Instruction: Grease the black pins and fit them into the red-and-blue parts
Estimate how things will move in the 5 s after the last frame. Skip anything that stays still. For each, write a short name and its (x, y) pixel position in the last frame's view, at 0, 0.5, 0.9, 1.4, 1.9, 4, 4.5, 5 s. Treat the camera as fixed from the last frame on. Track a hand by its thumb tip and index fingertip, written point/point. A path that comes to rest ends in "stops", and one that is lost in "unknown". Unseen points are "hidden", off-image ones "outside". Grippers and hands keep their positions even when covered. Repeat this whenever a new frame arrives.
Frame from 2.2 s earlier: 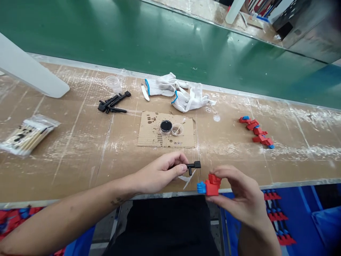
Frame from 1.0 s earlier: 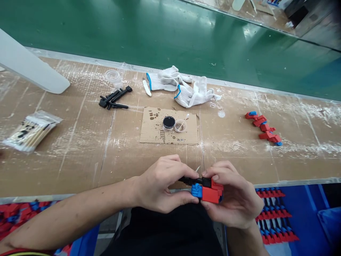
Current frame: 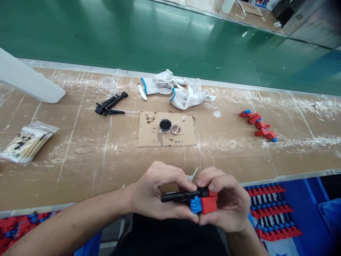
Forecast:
black plastic pin: (185, 196) (186, 206) (185, 210) (196, 233) (196, 216) (286, 255) (276, 246) hidden
red-and-blue plastic part: (206, 204) (202, 211) (204, 217) (212, 234) (223, 216) outside outside hidden
left hand: (202, 223)/(199, 197) (203, 238)/(205, 206) (211, 251)/(205, 210) outside/(222, 229) (216, 245)/(222, 213) unknown
right hand: (200, 220)/(208, 190) (186, 208)/(197, 197) (177, 220)/(195, 204) (181, 242)/(197, 212) (210, 243)/(211, 205) outside outside (275, 144)/(272, 137)

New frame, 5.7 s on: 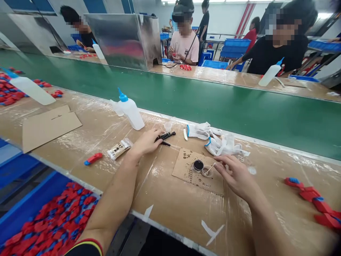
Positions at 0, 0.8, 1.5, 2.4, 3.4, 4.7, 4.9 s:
black plastic pin: (161, 137) (161, 128) (176, 140) (193, 177) (198, 175) (200, 179) (200, 178)
cotton swab: (211, 167) (210, 166) (209, 166) (214, 166) (223, 168) (211, 178) (211, 176)
left hand: (161, 138)/(165, 133) (159, 125)/(157, 126) (179, 143)/(180, 140) (193, 179)/(187, 180) (198, 178)/(197, 177) (199, 181)/(200, 180) (199, 180)/(199, 179)
right hand: (216, 164)/(213, 161) (213, 167)/(210, 167) (214, 168)/(212, 167) (219, 163)/(224, 163) (229, 166)/(239, 167) (215, 181)/(215, 176) (216, 181)/(215, 176)

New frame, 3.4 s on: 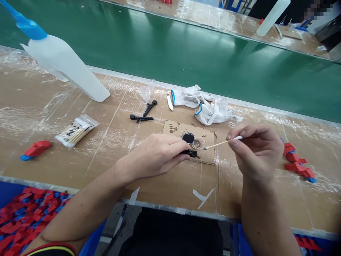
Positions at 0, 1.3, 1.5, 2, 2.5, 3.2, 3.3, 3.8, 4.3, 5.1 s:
black plastic pin: (189, 152) (191, 156) (191, 155) (191, 156) (191, 156) (191, 156) (191, 156) (191, 156) (192, 159) (182, 149)
cotton swab: (223, 143) (206, 156) (206, 154) (207, 154) (207, 154) (206, 154) (207, 154) (206, 155) (232, 146) (213, 144)
left hand: (189, 155)/(187, 154) (191, 159)/(191, 156) (190, 158)/(190, 156) (190, 158)/(190, 157) (189, 159)/(189, 157) (189, 157)/(189, 157) (189, 158)/(189, 157) (188, 157)/(189, 157) (191, 161)/(191, 160) (181, 151)/(186, 149)
right hand: (229, 138)/(241, 138) (210, 157)/(212, 155) (211, 156)/(212, 154) (213, 157)/(216, 154) (214, 155)/(216, 153) (213, 155)/(215, 154) (214, 155)/(215, 153) (212, 157)/(214, 157) (234, 145)/(243, 142) (237, 136)/(239, 133)

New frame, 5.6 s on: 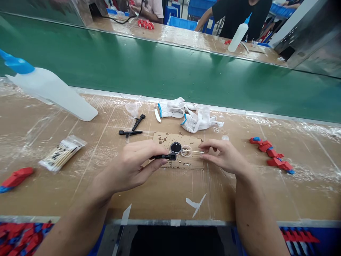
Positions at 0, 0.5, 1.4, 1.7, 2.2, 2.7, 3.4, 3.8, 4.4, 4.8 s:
black plastic pin: (164, 156) (164, 154) (172, 157) (172, 156) (172, 158) (175, 158) (176, 160) (177, 164) (174, 168) (181, 175)
left hand: (164, 158)/(169, 155) (164, 156)/(167, 155) (170, 159)/(174, 157) (170, 159)/(174, 156) (170, 159)/(174, 158) (174, 160)/(175, 158) (175, 162)/(177, 160) (176, 167)/(179, 164) (171, 169)/(179, 168) (179, 176)/(187, 178)
right hand: (201, 155)/(200, 150) (199, 152)/(198, 155) (202, 147)/(208, 149) (195, 145)/(199, 146) (197, 142)/(201, 144) (207, 146)/(217, 149) (199, 154)/(206, 156) (199, 146)/(202, 148) (299, 151)/(288, 157) (268, 148)/(269, 143)

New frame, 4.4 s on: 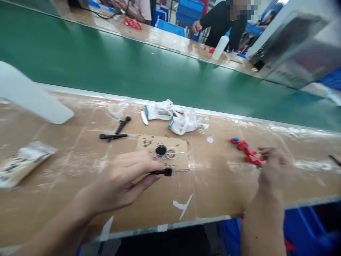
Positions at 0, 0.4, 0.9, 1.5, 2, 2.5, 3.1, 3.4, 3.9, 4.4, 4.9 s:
black plastic pin: (160, 172) (167, 178) (173, 180) (174, 185) (174, 185) (179, 179) (183, 185) (185, 192) (185, 192) (186, 193) (185, 188)
red-and-blue plastic part: (235, 141) (235, 141) (243, 162) (209, 185) (216, 184) (200, 202) (193, 199) (194, 204) stops
left hand: (158, 173)/(166, 171) (166, 180)/(174, 181) (172, 183)/(175, 185) (174, 189)/(177, 191) (174, 190)/(176, 190) (180, 206)/(180, 182) (184, 212)/(179, 198) (187, 222)/(179, 209) (190, 219)/(187, 191) (188, 215)/(185, 188) (185, 205)/(182, 191)
right hand: (269, 149)/(261, 154) (246, 147)/(246, 142) (234, 161)/(240, 151) (208, 200)/(217, 191) (231, 191)/(221, 163) (203, 218)/(207, 184) (190, 212)/(199, 189) (191, 217)/(200, 191) (192, 221)/(204, 193) (187, 211)/(198, 189) (185, 212)/(198, 189)

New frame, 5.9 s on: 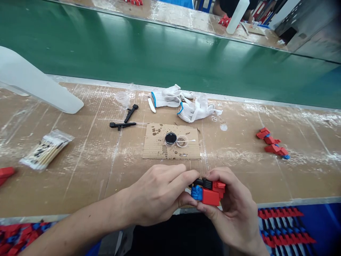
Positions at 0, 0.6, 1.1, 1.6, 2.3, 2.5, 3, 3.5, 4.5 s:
black plastic pin: (200, 183) (200, 184) (202, 190) (189, 192) (177, 216) (181, 203) (221, 185) (271, 235) outside
red-and-blue plastic part: (209, 194) (208, 196) (208, 202) (212, 204) (208, 225) (207, 217) (218, 213) (234, 213) outside
left hand: (200, 203)/(198, 179) (201, 206)/(196, 182) (202, 214)/(193, 190) (204, 228)/(203, 190) outside/(203, 219) (205, 253)/(203, 209) (215, 191)/(207, 183) (255, 242)/(242, 207) outside/(270, 244)
right hand: (199, 201)/(206, 181) (197, 203)/(206, 181) (195, 216)/(203, 187) (201, 221)/(216, 187) outside/(209, 216) outside/(209, 211) (260, 249)/(244, 195) (247, 235)/(251, 223) outside

